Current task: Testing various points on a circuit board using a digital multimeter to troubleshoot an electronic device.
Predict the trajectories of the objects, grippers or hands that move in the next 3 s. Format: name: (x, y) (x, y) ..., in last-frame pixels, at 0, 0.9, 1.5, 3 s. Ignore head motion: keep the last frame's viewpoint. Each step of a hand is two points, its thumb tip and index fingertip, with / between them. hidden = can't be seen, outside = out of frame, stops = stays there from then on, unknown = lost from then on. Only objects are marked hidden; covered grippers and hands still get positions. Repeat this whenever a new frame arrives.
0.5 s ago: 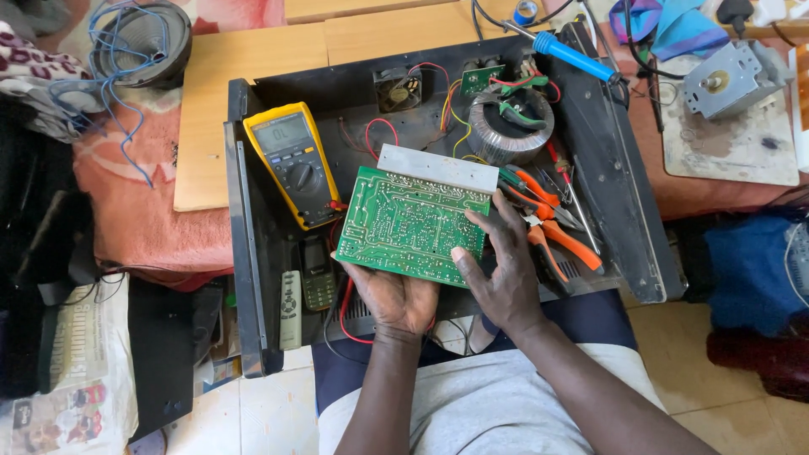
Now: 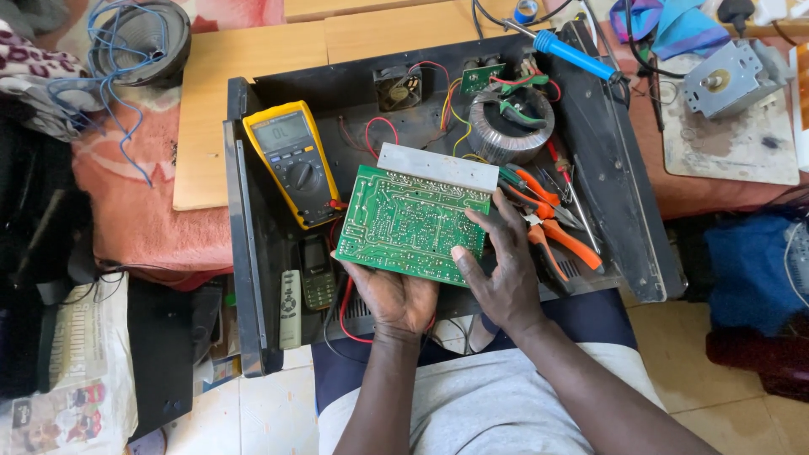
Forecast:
left hand: (333, 246)/(380, 203) (333, 245)/(378, 205) (332, 243)/(379, 203) (404, 216)/(427, 197)
right hand: (457, 249)/(468, 207) (456, 249)/(466, 208) (455, 249)/(467, 208) (469, 237)/(471, 205)

